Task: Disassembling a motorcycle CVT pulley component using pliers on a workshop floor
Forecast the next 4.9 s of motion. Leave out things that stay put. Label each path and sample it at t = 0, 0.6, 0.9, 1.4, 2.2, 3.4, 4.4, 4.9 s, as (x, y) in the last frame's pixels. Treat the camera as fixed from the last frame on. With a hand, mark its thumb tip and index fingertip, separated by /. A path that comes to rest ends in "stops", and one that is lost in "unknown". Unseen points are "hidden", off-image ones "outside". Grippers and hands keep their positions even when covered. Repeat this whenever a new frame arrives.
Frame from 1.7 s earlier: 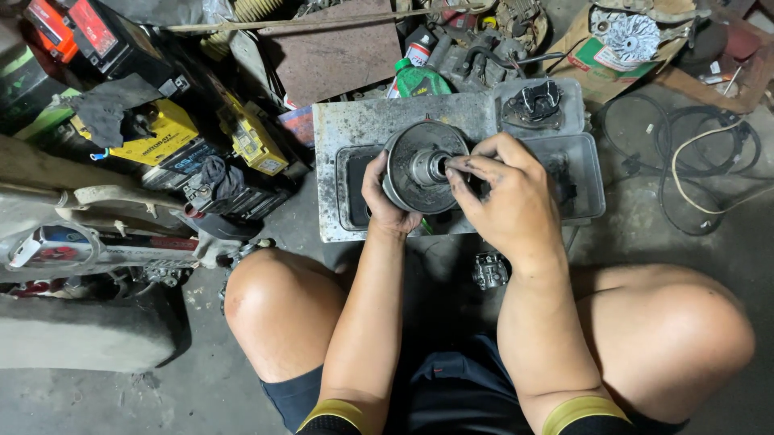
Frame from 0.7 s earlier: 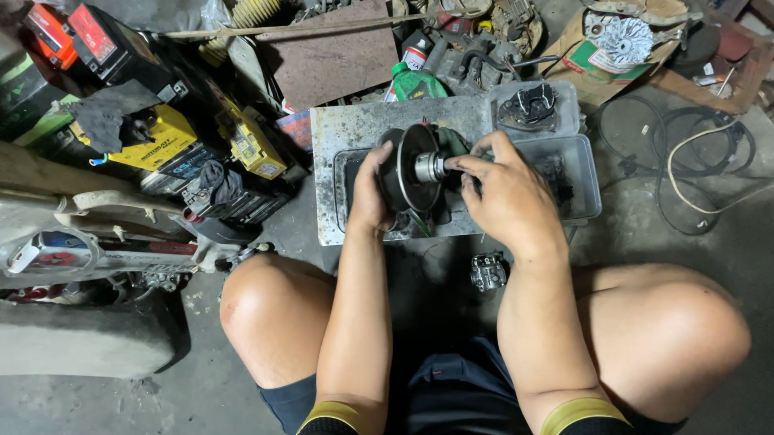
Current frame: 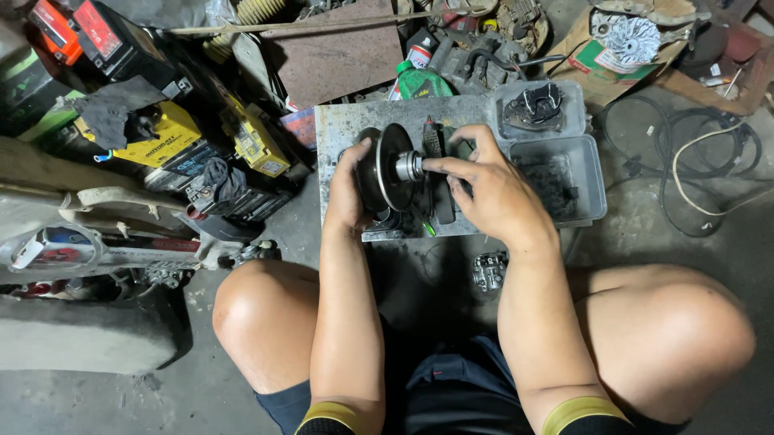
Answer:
round metal CVT pulley: (391, 168) (392, 174) (389, 171) (396, 174) (391, 166) (347, 159) (355, 160) (360, 161)
dark green rag: (461, 150) (461, 150) (461, 150) (461, 150) (461, 150) (474, 152) (484, 161) (484, 161)
left hand: (367, 140)/(379, 149) (368, 143)/(381, 154) (362, 140)/(379, 151) (361, 146)/(383, 153) (344, 143)/(377, 139) (304, 159)/(339, 139) stops
right hand: (452, 182)/(428, 169) (431, 185)/(426, 179) (435, 170)/(434, 164) (480, 139)/(486, 124) (433, 176)/(432, 137) (459, 181)/(483, 158) (433, 190)/(445, 179) (431, 185)/(432, 178)

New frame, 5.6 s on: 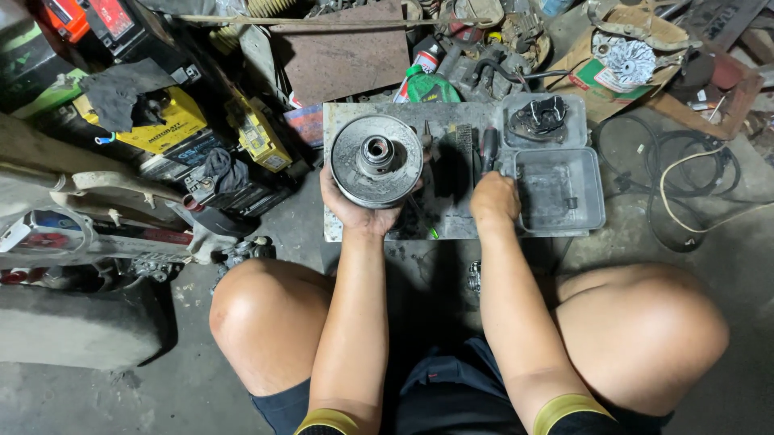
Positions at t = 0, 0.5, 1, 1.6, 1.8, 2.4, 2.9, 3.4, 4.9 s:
round metal CVT pulley: (376, 160) (375, 162) (376, 163) (372, 160) (370, 158) (366, 154) (394, 166) (400, 168) (401, 170)
green-handled long-nose pliers: (431, 155) (431, 155) (432, 153) (458, 112) (452, 123) (441, 182) (459, 116) (431, 125) (426, 125)
dark green rag: (468, 160) (449, 150) stops
left hand: (321, 157)/(359, 137) (317, 159)/(355, 138) (312, 162)/(349, 139) (309, 161)/(348, 137) (308, 159)/(347, 135) (306, 155)/(346, 134) (340, 157)/(375, 142) (346, 156)/(381, 142) (348, 148)/(388, 141)
right hand: (489, 177)/(491, 186) (454, 172)/(458, 165) (426, 179)/(430, 177) (473, 128)/(462, 140) (475, 137)/(471, 141) (465, 190)/(469, 205) (404, 214)/(451, 148) (391, 220)/(428, 141) (391, 216)/(428, 150)

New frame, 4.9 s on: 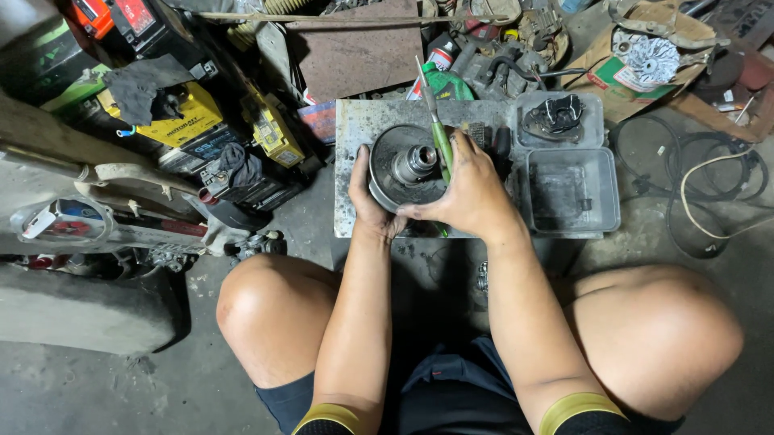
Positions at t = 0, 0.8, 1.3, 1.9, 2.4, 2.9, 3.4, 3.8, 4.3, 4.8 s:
round metal CVT pulley: (410, 168) (404, 166) (370, 157) (372, 159) (377, 161) (379, 160) stops
green-handled long-nose pliers: (437, 123) (460, 113) (463, 159) (468, 159) (465, 169) (465, 167) (447, 191) (451, 184) stops
left hand: (358, 145)/(398, 139) (350, 147)/(395, 137) (325, 146)/(382, 132) (321, 147)/(375, 129) (322, 149)/(371, 130) (323, 151)/(368, 130) (326, 151)/(366, 130) (331, 155)/(363, 137) stops
right hand: (399, 214)/(438, 149) (429, 173)/(451, 134) (489, 167)/(480, 183) (491, 171)/(493, 193) (489, 178)/(492, 199) (490, 176)/(491, 195) (479, 198)/(480, 214) (479, 191)/(478, 209) (485, 188)/(487, 209) (480, 186)/(484, 200)

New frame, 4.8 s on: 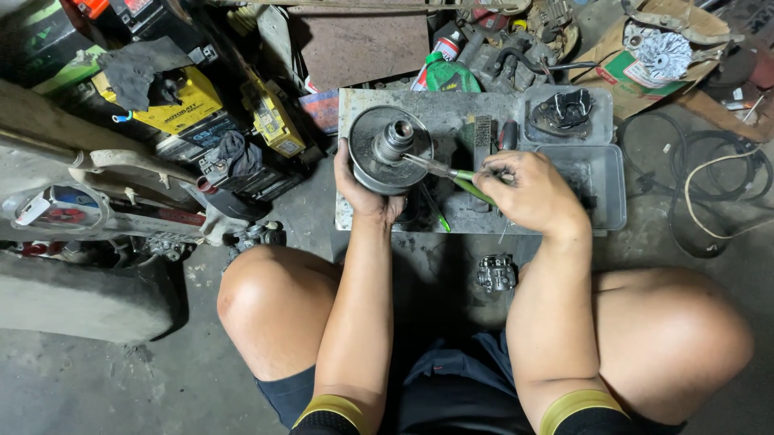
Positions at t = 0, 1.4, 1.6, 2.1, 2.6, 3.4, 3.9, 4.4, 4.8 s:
round metal CVT pulley: (389, 149) (346, 144) (348, 144) (379, 150) (427, 203) (434, 154) (405, 166) (404, 187) (406, 193)
green-handled long-nose pliers: (456, 174) (446, 183) (444, 182) (465, 125) (465, 124) (524, 94) (474, 119) (484, 191) (480, 200)
left hand: (339, 143)/(368, 128) (307, 150)/(339, 124) (305, 146)/(346, 121) (313, 136)/(378, 117) (371, 143)/(423, 148) (364, 161)/(426, 148) (338, 147)/(397, 126) (342, 151)/(403, 125) (343, 147)/(429, 141)
right hand: (489, 180)/(492, 194) (454, 181)/(459, 192) (454, 181)/(459, 192) (475, 141)/(470, 160) (450, 168)/(477, 169) (480, 132)/(506, 143) (485, 139)/(485, 170) (507, 201)/(509, 193) (504, 219)/(509, 209)

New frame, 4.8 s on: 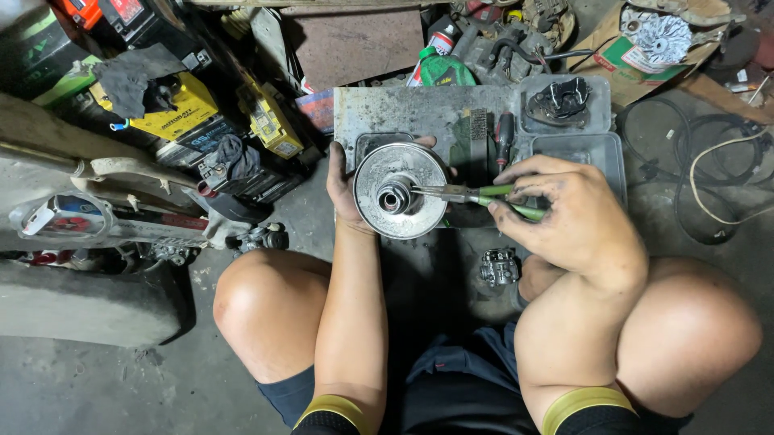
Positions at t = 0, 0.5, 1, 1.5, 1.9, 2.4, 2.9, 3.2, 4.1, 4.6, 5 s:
round metal CVT pulley: (400, 190) (403, 194) (405, 202) (407, 204) (409, 204) (410, 206) (409, 206) (410, 206) (413, 201) (425, 204) (416, 145)
green-handled long-nose pliers: (474, 195) (477, 199) (479, 205) (481, 206) (482, 205) (486, 210) (483, 209) (483, 209) (461, 133) (461, 121) (497, 83)
left hand: (334, 145)/(421, 136) (333, 144)/(423, 141) (337, 145)/(428, 151) (339, 144)/(433, 157) (341, 144)/(438, 165) (341, 145)/(435, 164) (345, 144)/(438, 166) (343, 145)/(435, 163) (341, 146)/(434, 150) (353, 143)/(435, 147) (346, 142)/(414, 123)
right hand: (498, 213)/(503, 202) (500, 215)/(507, 203) (505, 225)/(506, 203) (505, 226)/(504, 199) (509, 224)/(508, 200) (513, 227)/(514, 211) (508, 226)/(509, 206) (507, 227)/(509, 206) (461, 180)/(478, 174) (441, 170)/(463, 164) (459, 135)/(486, 143)

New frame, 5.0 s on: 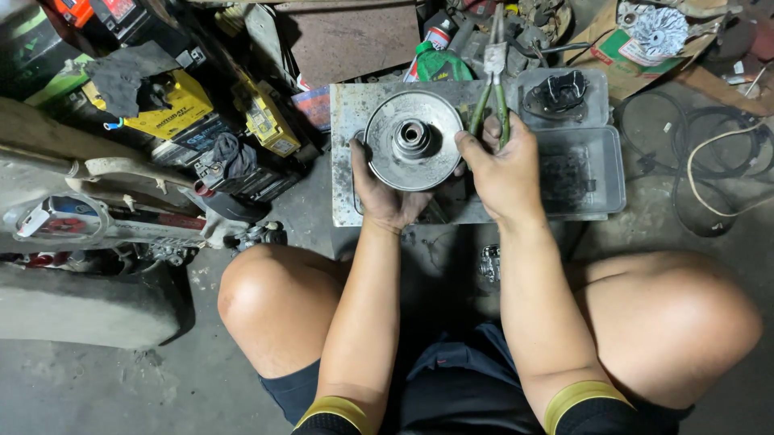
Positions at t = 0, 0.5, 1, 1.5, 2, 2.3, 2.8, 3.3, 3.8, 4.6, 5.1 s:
round metal CVT pulley: (414, 141) (380, 139) (386, 141) (390, 142) (395, 143) (395, 143) (395, 143) (394, 142) (395, 142) (384, 141) (340, 139)
green-handled long-nose pliers: (495, 77) (464, 161) (456, 163) (458, 168) (460, 166) (460, 166) (461, 166) (459, 166) (458, 164) (458, 164) (445, 171)
left hand: (343, 140)/(412, 119) (318, 135)/(376, 115) (321, 137)/(381, 118) (327, 134)/(382, 117) (332, 133)/(391, 121) (333, 133)/(393, 120) (336, 132)/(386, 118) (335, 131)/(385, 119) (336, 132)/(391, 124) (325, 134)/(374, 119) (292, 154)/(320, 120)
right hand: (457, 131)/(485, 138) (489, 163)/(492, 186) (488, 166)/(496, 186) (486, 171)/(495, 186) (486, 169)/(493, 179) (488, 167)/(493, 180) (489, 169)/(490, 176) (485, 169)/(490, 179) (482, 165)/(490, 180) (484, 164)/(489, 180) (456, 174)/(466, 179)

